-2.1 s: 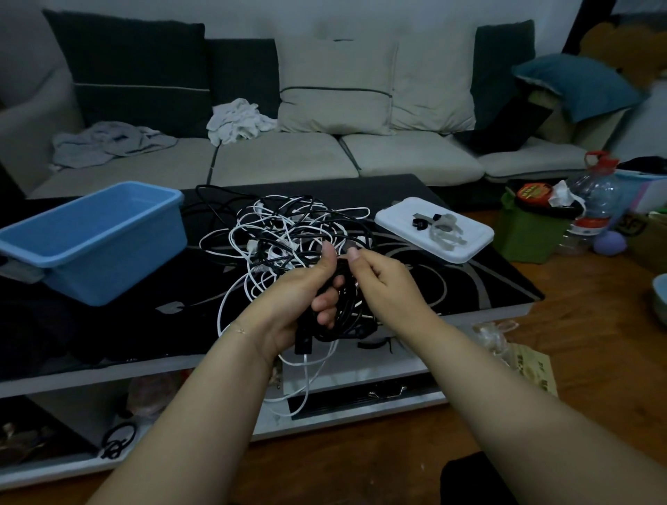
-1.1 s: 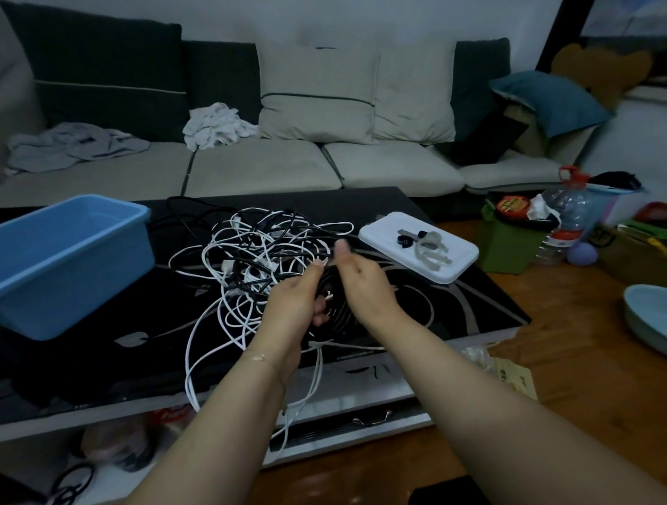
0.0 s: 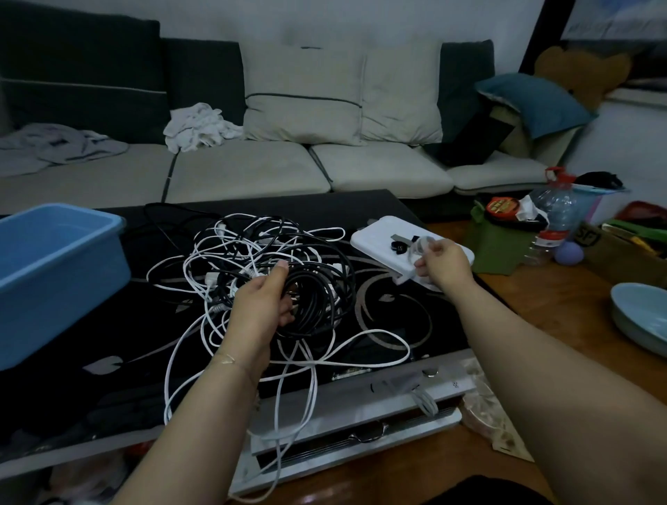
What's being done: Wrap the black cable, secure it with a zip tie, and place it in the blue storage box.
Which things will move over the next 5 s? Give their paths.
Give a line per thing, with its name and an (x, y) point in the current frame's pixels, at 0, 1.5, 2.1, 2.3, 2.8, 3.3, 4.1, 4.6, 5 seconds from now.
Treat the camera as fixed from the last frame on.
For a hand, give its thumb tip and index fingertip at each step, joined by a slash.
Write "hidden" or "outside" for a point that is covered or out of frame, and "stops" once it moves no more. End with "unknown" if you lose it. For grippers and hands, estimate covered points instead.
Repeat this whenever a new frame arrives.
black cable: (307, 301) (306, 323) (318, 330) (317, 336) (310, 344) (302, 352) (299, 346) (325, 363) (327, 368)
gray cable tie: (414, 260) (301, 296) (316, 312) (316, 313) (310, 324) (305, 320) (295, 293) (322, 305) (321, 306)
left hand: (286, 260)/(288, 276) (289, 269)/(297, 288) (318, 279)/(322, 315) (319, 283)/(322, 315) (318, 298)/(316, 325) (304, 291)/(306, 327) (304, 293)/(297, 317) (331, 312)/(333, 324) (328, 319)/(327, 340)
right hand: (426, 248)/(423, 248) (302, 304)/(310, 324) (315, 321)/(315, 298) (312, 317)/(321, 291) (306, 336)/(292, 294) (303, 319)/(306, 302) (291, 332)/(297, 292) (311, 300)/(306, 308) (308, 297)/(306, 308)

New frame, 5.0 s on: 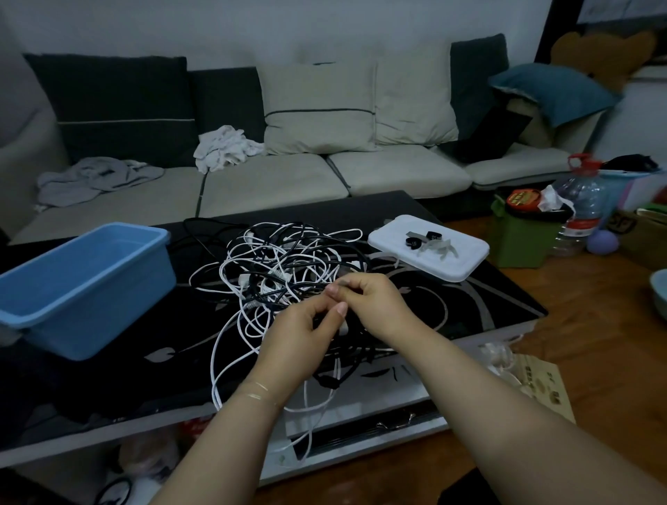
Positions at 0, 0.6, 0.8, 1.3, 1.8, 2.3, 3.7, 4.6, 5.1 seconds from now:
black cable: (346, 346) (351, 356) (356, 355) (351, 347) (331, 340) (328, 339) (335, 339) (335, 342) (317, 354)
gray cable tie: (338, 293) (339, 293) (345, 294) (330, 299) (313, 290) (301, 285) (319, 285) (329, 292) hidden
left hand: (344, 303)/(345, 321) (349, 312)/(352, 326) (355, 320)/(346, 319) (340, 318)/(345, 321) (323, 290)/(334, 289) (315, 286)/(330, 283) (318, 281)/(339, 284) (328, 293)/(341, 282) (315, 324)/(320, 333)
right hand: (327, 287)/(325, 294) (323, 297)/(335, 310) (331, 304)/(354, 312) (317, 308)/(326, 311) (318, 310)/(317, 285) (309, 296)/(312, 280) (312, 286)/(316, 277) (324, 268)/(324, 271) (304, 283)/(308, 292)

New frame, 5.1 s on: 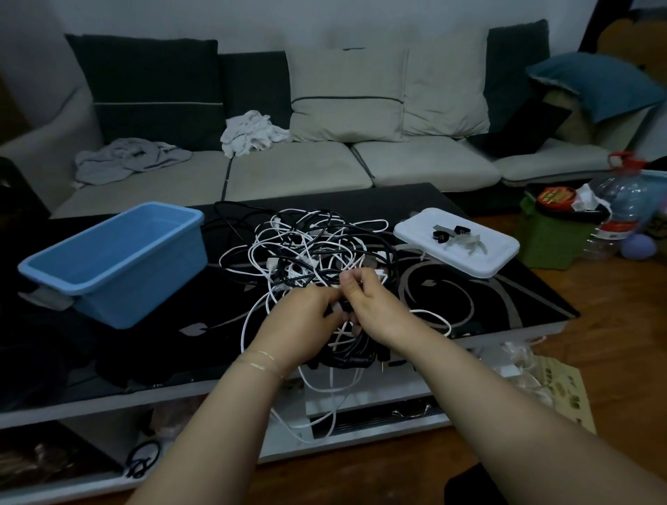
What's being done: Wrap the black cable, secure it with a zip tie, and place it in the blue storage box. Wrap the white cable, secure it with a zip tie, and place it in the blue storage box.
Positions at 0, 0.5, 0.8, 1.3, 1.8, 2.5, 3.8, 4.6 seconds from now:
black cable: (346, 338) (293, 284) (204, 234) (194, 261) (176, 242) (183, 267) stops
blue storage box: (120, 262) (120, 262) (112, 254) (124, 260) (149, 279) stops
white cable: hidden hidden hidden hidden hidden hidden (324, 284) (357, 296)
left hand: (346, 309)/(352, 318) (277, 268)/(275, 254) (181, 226)/(172, 231) (183, 249)/(181, 249) (168, 216)/(177, 225) (160, 246)/(147, 258) (296, 261)/(288, 249) (355, 308)/(360, 322)
right hand: (338, 269)/(340, 279) (335, 263)/(337, 265) (330, 257)/(329, 259) (331, 267)/(332, 264) (324, 276)/(327, 272) (313, 297)/(322, 283) (335, 278)/(329, 272) (361, 230)/(333, 249)

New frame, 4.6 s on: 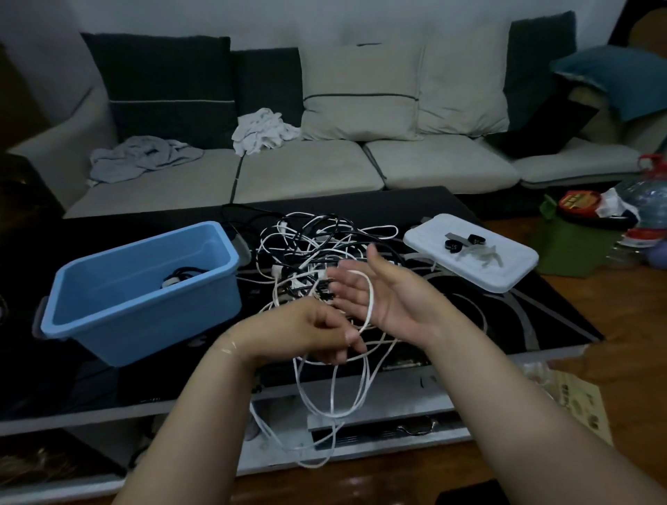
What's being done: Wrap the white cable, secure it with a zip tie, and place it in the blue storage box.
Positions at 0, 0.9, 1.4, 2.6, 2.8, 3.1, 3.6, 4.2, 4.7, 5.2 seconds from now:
white cable: (360, 318) (353, 344) (315, 341) (319, 322) (316, 318) (301, 315) (311, 310) (334, 319) (312, 309) (304, 310)
left hand: (357, 332)/(362, 347) (314, 287)/(317, 310) (310, 328)/(301, 301) (327, 282)/(341, 307) (325, 276)/(350, 288) (294, 258)/(315, 252) (314, 273)/(331, 269) (336, 300)/(349, 327) (306, 258)/(332, 265) (298, 257)/(315, 273)
right hand: (366, 247)/(336, 265) (349, 287)/(353, 309) (306, 334)/(320, 332) (354, 253)/(356, 269) (344, 264)/(349, 279) (313, 305)/(314, 308) (299, 333)/(311, 340) (336, 285)/(350, 295) (326, 294)/(325, 305) (300, 324)/(317, 337)

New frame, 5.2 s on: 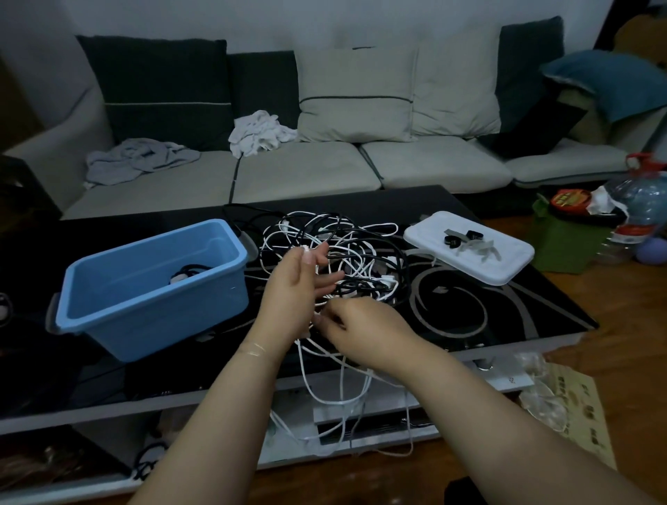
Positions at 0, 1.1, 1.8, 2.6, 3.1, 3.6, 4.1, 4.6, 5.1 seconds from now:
white cable: (315, 300) (323, 296) (322, 291) (341, 306) (313, 290) (308, 291) (341, 290) (349, 295) (353, 291)
left hand: (308, 250)/(325, 264) (321, 252)/(352, 256) (325, 260)/(340, 255) (355, 278)/(374, 300) (302, 237)/(334, 235) (302, 247)/(314, 236) (373, 290)/(352, 293) (361, 296)/(357, 314) (353, 264)/(379, 284)
right hand: (311, 314)/(328, 326) (342, 284)/(331, 283) (319, 320)/(337, 333) (355, 269)/(365, 283) (336, 298)/(338, 310) (318, 314)/(321, 315) (335, 299)/(365, 303) (353, 279)/(375, 287) (365, 262)/(372, 279)

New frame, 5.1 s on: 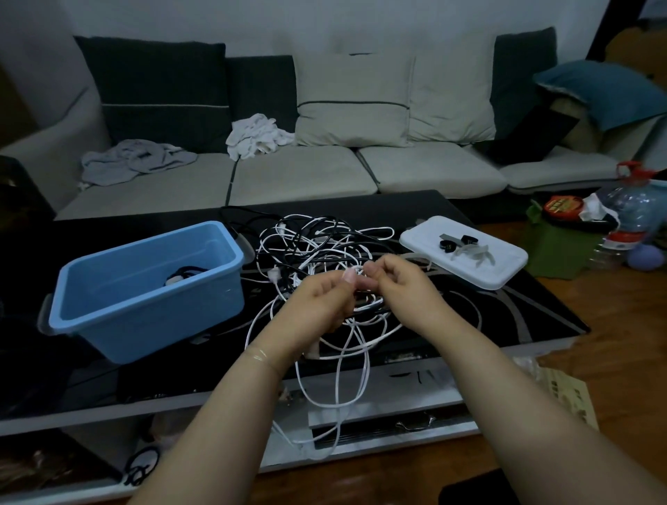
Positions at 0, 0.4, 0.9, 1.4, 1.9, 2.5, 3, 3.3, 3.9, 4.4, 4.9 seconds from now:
white cable: (349, 294) (318, 293) (314, 284) (338, 291) (339, 296) (328, 286) (303, 290) (307, 275) (340, 295) (334, 291) (312, 289)
left hand: (350, 266)/(375, 287) (310, 249)/(334, 247) (321, 265)/(317, 234) (378, 313)/(344, 301) (341, 291)/(329, 306) (326, 244)/(364, 261) (288, 242)/(309, 237) (309, 248)/(308, 225) (366, 301)/(359, 307) (340, 261)/(381, 284) (300, 247)/(319, 240)
right hand: (361, 265)/(368, 282) (329, 309)/(318, 295) (333, 331)/(316, 301) (361, 309)/(349, 295) (357, 292)/(358, 295) (355, 265)/(343, 279) (319, 314)/(308, 311) (313, 325)/(314, 325) (345, 275)/(363, 284) (360, 258)/(360, 281) (331, 306)/(331, 326)

